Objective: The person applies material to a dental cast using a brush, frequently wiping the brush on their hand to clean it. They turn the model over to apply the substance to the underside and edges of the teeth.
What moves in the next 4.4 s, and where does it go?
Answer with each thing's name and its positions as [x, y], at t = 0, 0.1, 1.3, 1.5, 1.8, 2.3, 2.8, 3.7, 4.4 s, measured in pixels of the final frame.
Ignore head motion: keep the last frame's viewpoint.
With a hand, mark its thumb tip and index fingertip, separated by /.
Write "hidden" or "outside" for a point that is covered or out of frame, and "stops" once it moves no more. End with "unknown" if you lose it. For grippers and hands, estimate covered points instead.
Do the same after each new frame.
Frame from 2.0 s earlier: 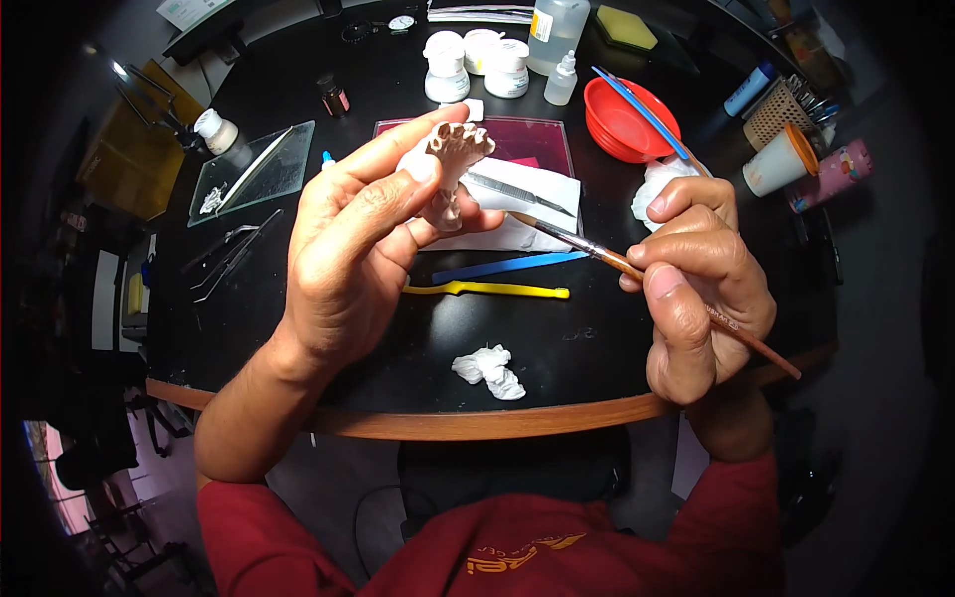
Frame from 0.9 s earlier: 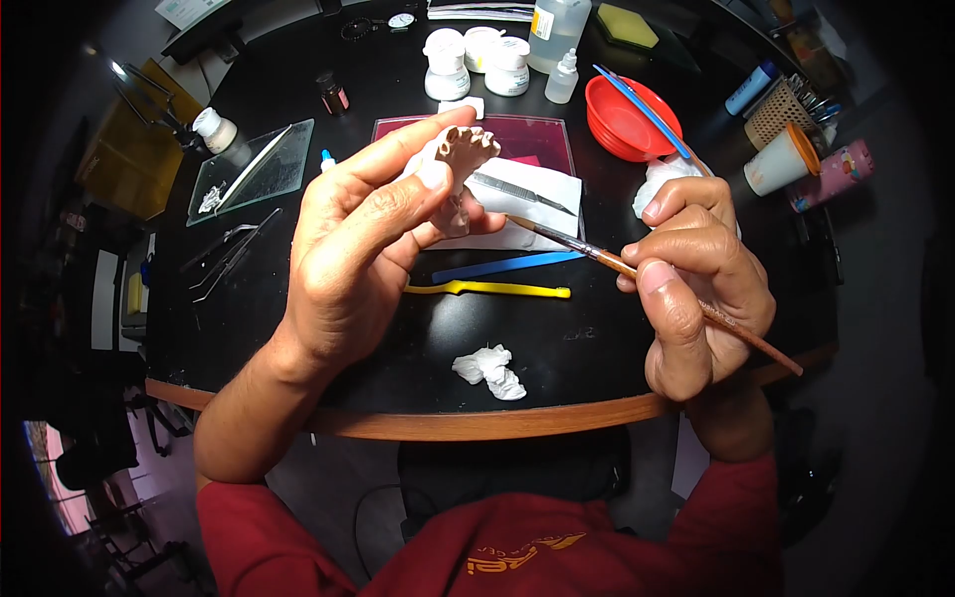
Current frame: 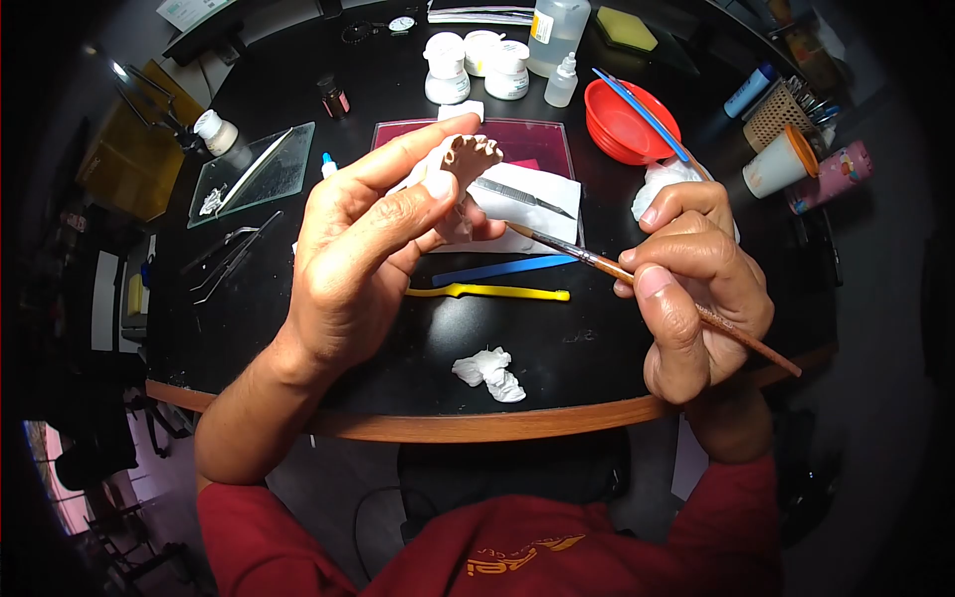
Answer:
brown-handled fine brush: [651, 287] [651, 287] [654, 291] [654, 292] [653, 294] [658, 297] [664, 299] [651, 303] [648, 317]

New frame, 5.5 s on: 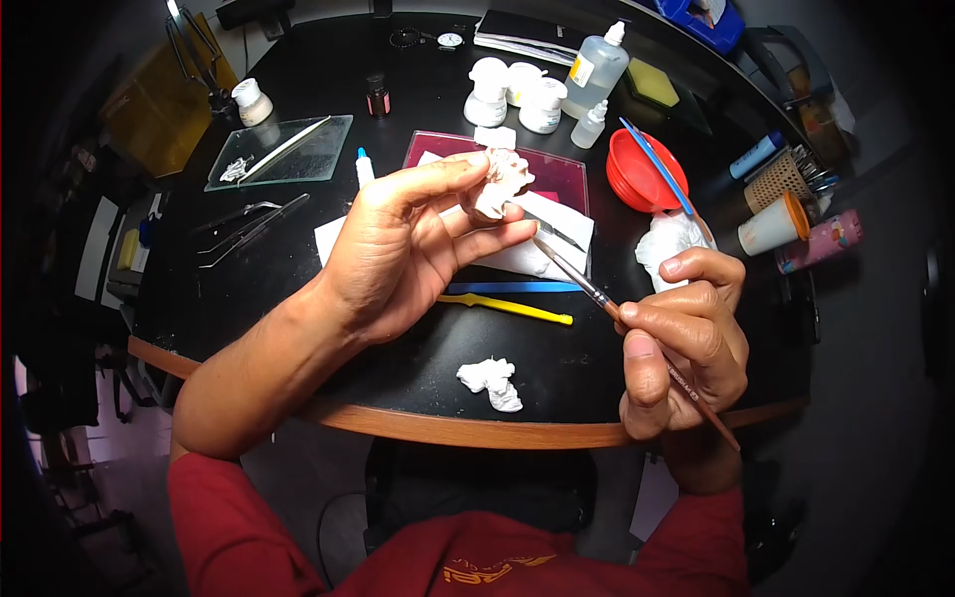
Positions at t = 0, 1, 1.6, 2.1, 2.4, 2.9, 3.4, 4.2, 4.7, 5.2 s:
pale plaster dental cast: [498, 182] [501, 184] [498, 185] [500, 186] [498, 187] [500, 187] [501, 188] [501, 188] [501, 189] [510, 201]
brown-handled fine brush: [634, 328] [632, 326] [612, 326] [606, 331] [605, 329] [601, 347] [593, 348] [573, 349] [586, 349] [638, 320]
left hand: [460, 154]/[511, 163] [461, 158]/[514, 161] [459, 155]/[508, 165] [459, 153]/[510, 166] [460, 154]/[511, 167] [460, 154]/[508, 166] [463, 157]/[511, 168] [465, 159]/[512, 170] [462, 160]/[510, 171] [483, 169]/[524, 189]
right hand: [631, 331]/[625, 310] [631, 327]/[626, 311] [612, 326]/[607, 307] [605, 331]/[599, 311] [606, 331]/[601, 315] [598, 341]/[593, 324] [594, 345]/[588, 330] [572, 348]/[565, 334] [590, 348]/[582, 335] [644, 330]/[627, 311]

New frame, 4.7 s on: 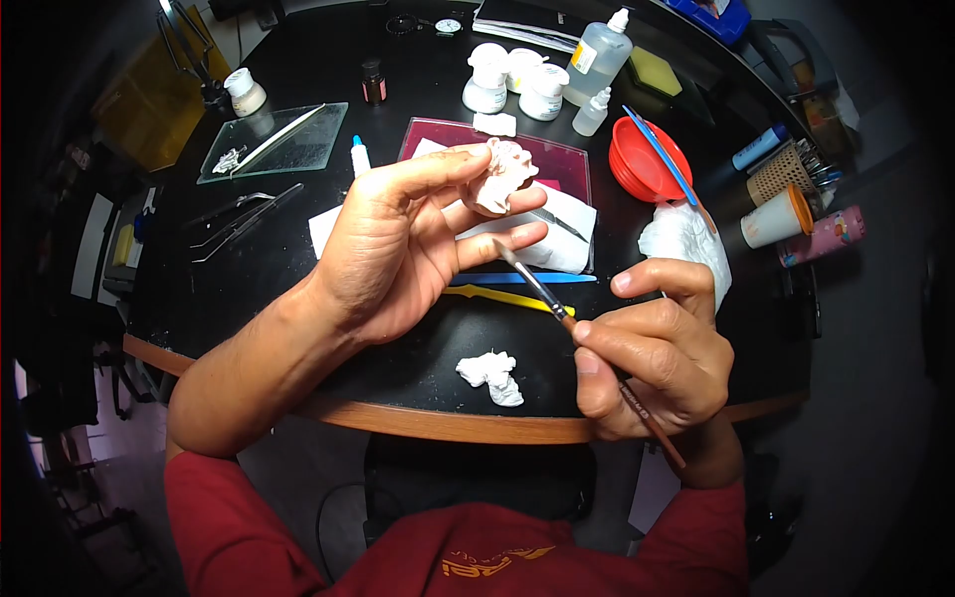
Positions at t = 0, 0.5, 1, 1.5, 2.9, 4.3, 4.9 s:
pale plaster dental cast: [501, 176] [511, 189] [531, 223] [532, 220] [531, 221] [542, 216] [531, 206]
brown-handled fine brush: [591, 345] [644, 315] [620, 319] [636, 307] [621, 330] [648, 307] [640, 319]
left hand: [461, 145]/[511, 158] [483, 156]/[526, 176] [509, 183]/[548, 212] [509, 178]/[550, 207] [508, 166]/[556, 206] [494, 151]/[565, 191] [491, 147]/[562, 182]
right hand: [595, 343]/[587, 331] [650, 325]/[634, 305] [633, 315]/[608, 307] [656, 308]/[633, 299] [621, 331]/[608, 323] [646, 304]/[627, 303] [625, 319]/[610, 309]

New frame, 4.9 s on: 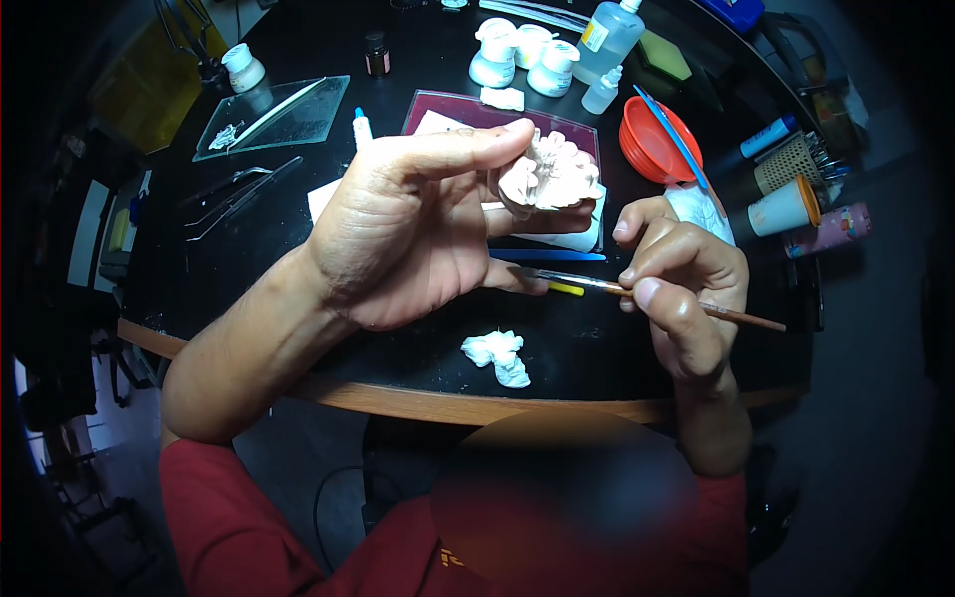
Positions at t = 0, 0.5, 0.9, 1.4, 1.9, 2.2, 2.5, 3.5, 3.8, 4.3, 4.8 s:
pale plaster dental cast: [548, 175] [519, 133] [513, 129] [516, 132] [520, 135] [524, 138] [525, 138] [509, 120] stops
brown-handled fine brush: [657, 298] [652, 298] [657, 292] [679, 274] [682, 259] [670, 260] [691, 251] [695, 250] [701, 246] [682, 250] [704, 242]
left hand: [507, 111]/[580, 151] [447, 80]/[549, 105] [439, 74]/[549, 94] [445, 74]/[555, 97] [450, 78]/[556, 112] [451, 79]/[557, 115] [454, 79]/[562, 114] [437, 64]/[549, 91] stops
right hand: [641, 299]/[626, 287] [648, 304]/[638, 287] [647, 297]/[636, 283] [686, 272]/[671, 258] [686, 246]/[669, 245] [679, 242]/[661, 245] [703, 234]/[690, 240] [703, 236]/[693, 235] [711, 229]/[701, 233] [701, 220]/[681, 210] [726, 205]/[704, 194]

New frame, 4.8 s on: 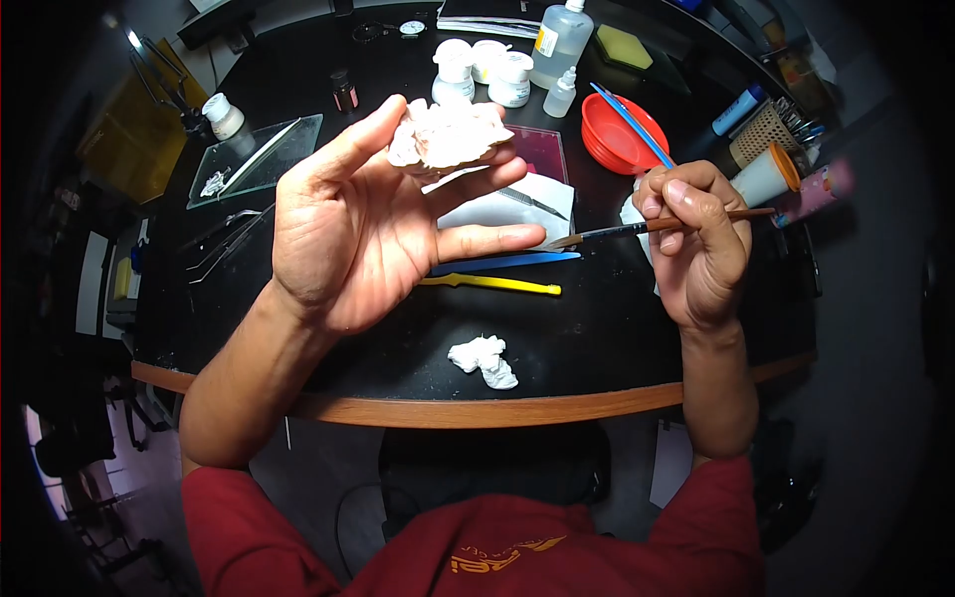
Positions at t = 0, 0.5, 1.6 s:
brown-handled fine brush: [661, 224] [651, 217] [661, 203]

